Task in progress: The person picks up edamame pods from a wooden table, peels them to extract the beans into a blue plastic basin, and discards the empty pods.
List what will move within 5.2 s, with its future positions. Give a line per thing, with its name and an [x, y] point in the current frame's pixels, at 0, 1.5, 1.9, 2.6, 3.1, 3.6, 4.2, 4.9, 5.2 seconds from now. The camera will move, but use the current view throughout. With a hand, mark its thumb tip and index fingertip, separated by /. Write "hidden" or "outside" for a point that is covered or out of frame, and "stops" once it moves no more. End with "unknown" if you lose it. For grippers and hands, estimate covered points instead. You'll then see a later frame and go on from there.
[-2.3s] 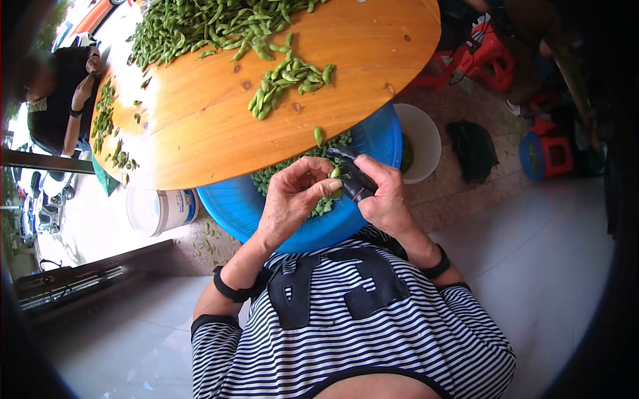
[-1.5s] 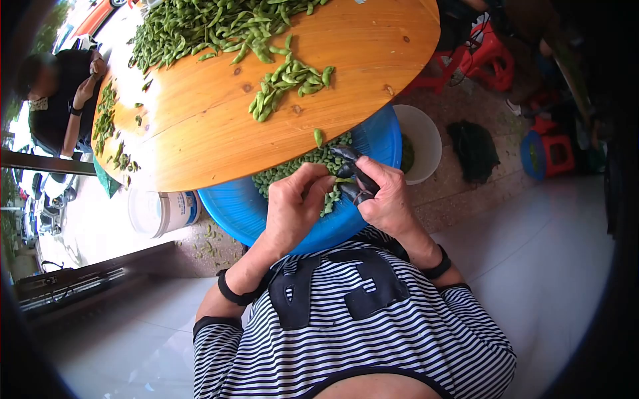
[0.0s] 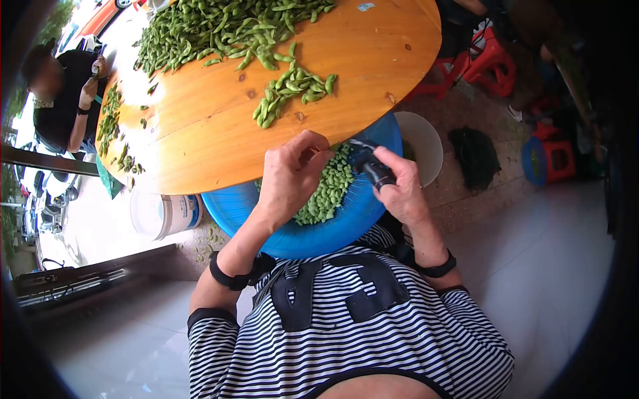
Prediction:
green edamame pod: [330, 84] [330, 84] [330, 84] [330, 84] [327, 83] [323, 83] [339, 140] [337, 167] [328, 170]
left hand: [324, 155]/[321, 149] [314, 196]/[311, 196] [310, 193]/[309, 198] [313, 183]/[315, 190] [337, 90]/[330, 79] [316, 93]/[316, 84] [326, 156]/[323, 156] [341, 173]/[332, 176] [324, 185]/[328, 167]
right hand: [382, 180]/[362, 155] [367, 197]/[352, 174] [359, 199]/[346, 178] [357, 201]/[350, 176] [446, 153]/[450, 131] [405, 156]/[392, 135] [371, 172]/[346, 165] [367, 189]/[344, 177] [365, 199]/[345, 177]

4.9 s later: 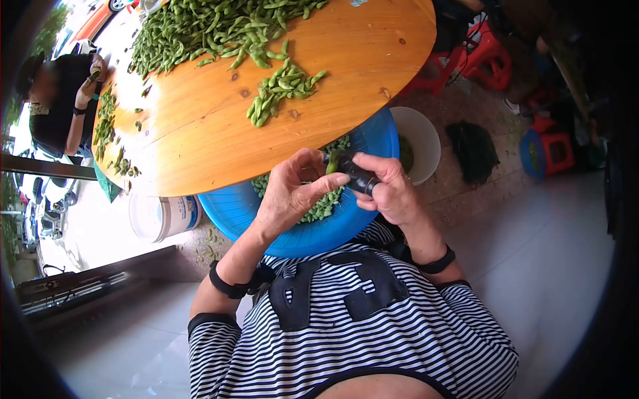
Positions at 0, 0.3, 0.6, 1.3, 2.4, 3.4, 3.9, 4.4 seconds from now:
green edamame pod: [332, 164] [324, 167] [319, 169] hidden hidden hidden hidden hidden
green edamame pod: [318, 77] [318, 77] [318, 77] hidden [328, 167] [313, 171] [320, 168] [329, 167]
left hand: [336, 169]/[328, 173] [320, 182]/[323, 164] [320, 182]/[333, 163] [320, 75]/[315, 78] [327, 173]/[326, 176] [309, 169]/[323, 165] [313, 174]/[326, 163] [325, 173]/[335, 172]
right hand: [363, 185]/[340, 174] [362, 195]/[341, 174] [354, 192]/[339, 173] [433, 158]/[429, 130] [364, 186]/[337, 173] [350, 202]/[332, 173] [356, 192]/[339, 169] [363, 190]/[348, 168]

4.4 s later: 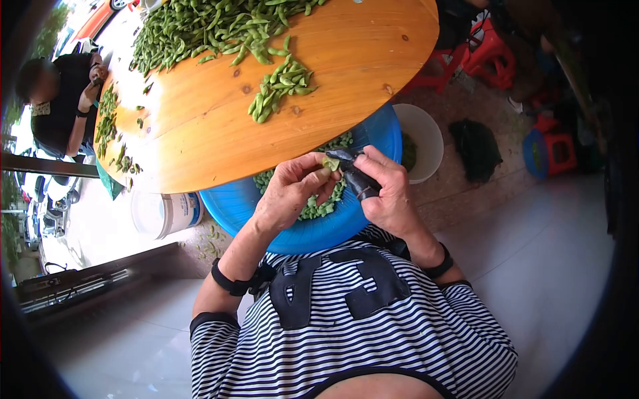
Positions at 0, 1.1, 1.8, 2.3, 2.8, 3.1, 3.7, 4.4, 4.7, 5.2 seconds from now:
green edamame pod: [305, 91] [326, 142] [331, 162] [319, 163] hidden hidden hidden hidden hidden hidden
green edamame pod: hidden hidden hidden hidden hidden hidden [326, 148] [330, 177] [324, 167] [327, 171]
left hand: [327, 169]/[337, 168] [324, 155]/[316, 150] [324, 162]/[321, 157] [322, 170]/[328, 152] [309, 97]/[310, 79] [303, 92]/[300, 83] [316, 153]/[320, 154] [323, 176]/[324, 175] [334, 173]/[321, 171] [316, 160]/[327, 172]
right hand: [366, 187]/[350, 164] [364, 174]/[333, 159] [363, 184]/[339, 173] [348, 188]/[337, 166] [439, 161]/[438, 133] [431, 163]/[425, 134] [361, 176]/[332, 158] [367, 186]/[342, 179] [354, 189]/[332, 168] [359, 191]/[337, 178]

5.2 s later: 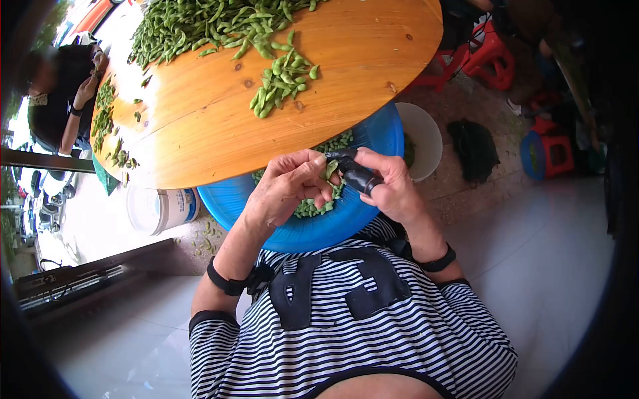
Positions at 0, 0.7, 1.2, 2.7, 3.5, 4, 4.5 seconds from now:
green edamame pod: [330, 169] [330, 160] [414, 128] hidden hidden hidden hidden
green edamame pod: [313, 72] [313, 72] [313, 72] [329, 137] [327, 150] [327, 156] [328, 158]
left hand: [320, 156]/[330, 169] [323, 162]/[333, 158] [337, 178]/[342, 175] [325, 139]/[319, 129] [317, 141]/[312, 138] [316, 157]/[319, 145] [321, 171]/[325, 145]
right hand: [363, 189]/[341, 176] [364, 182]/[351, 160] [437, 156]/[432, 134] [357, 168]/[332, 150] [363, 172]/[335, 159] [358, 183]/[342, 166] [360, 187]/[342, 167]

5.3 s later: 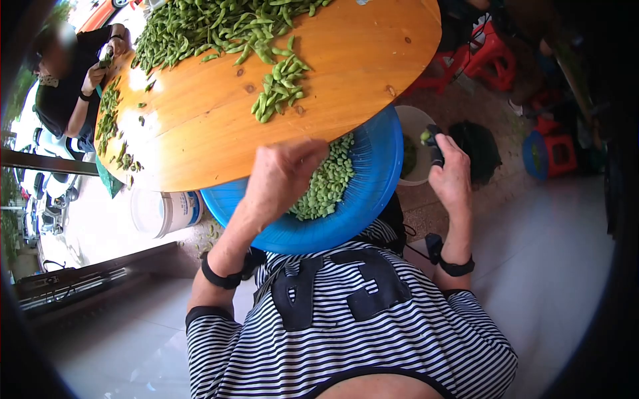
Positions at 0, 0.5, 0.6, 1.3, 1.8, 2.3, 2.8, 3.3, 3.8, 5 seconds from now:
green edamame pod: hidden hidden [303, 92] [329, 158] [336, 169] [383, 152] [420, 139] hidden hidden hidden
green edamame pod: hidden hidden hidden [267, 111] [267, 111] [267, 111] [262, 114] [258, 116] [311, 144] [318, 163]
left hand: [316, 159]/[321, 150] [295, 95]/[298, 86] [304, 97]/[306, 87] [327, 163]/[325, 165] [332, 167]/[329, 175] [309, 186]/[303, 188] [294, 128]/[295, 114] [251, 127]/[247, 127] [305, 159]/[300, 161] [317, 174]/[314, 164]
right hand: [440, 163]/[435, 140] [424, 156]/[415, 129] [406, 157]/[387, 135] [360, 184]/[341, 164] [367, 190]/[343, 178] [381, 175]/[366, 149] [436, 146]/[434, 125] [384, 165]/[362, 148] [349, 175]/[320, 170] [358, 191]/[339, 174]

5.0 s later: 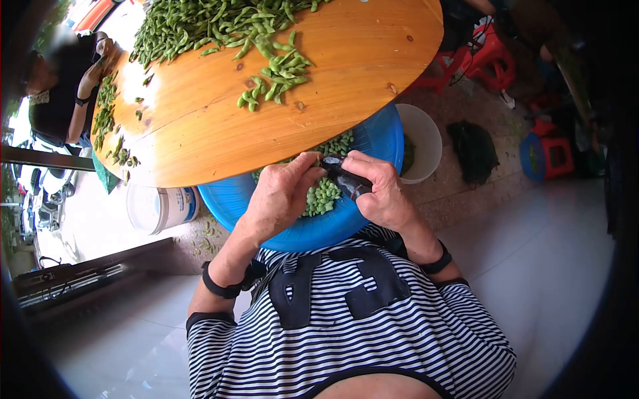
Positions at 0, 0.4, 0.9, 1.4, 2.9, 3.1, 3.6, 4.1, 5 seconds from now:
green edamame pod: [319, 160] [319, 165] [313, 162] [315, 161] [338, 169] [412, 132] hidden hidden hidden
green edamame pod: [250, 100] [250, 100] [250, 100] [250, 100] [250, 100] [250, 100] [279, 124] [312, 152] [325, 161]
left hand: [318, 171]/[314, 161] [311, 165]/[325, 167] [306, 161]/[329, 151] [310, 163]/[328, 148] [321, 182]/[329, 170] [304, 175]/[310, 167] [242, 94]/[245, 86] [311, 166]/[305, 162] [321, 172]/[311, 172]
right hand: [359, 189]/[340, 171] [360, 193]/[342, 179] [345, 192]/[331, 167] [353, 185]/[336, 162] [366, 185]/[349, 167] [438, 161]/[431, 137] [393, 155]/[365, 126] [357, 181]/[324, 149] [355, 187]/[334, 182]

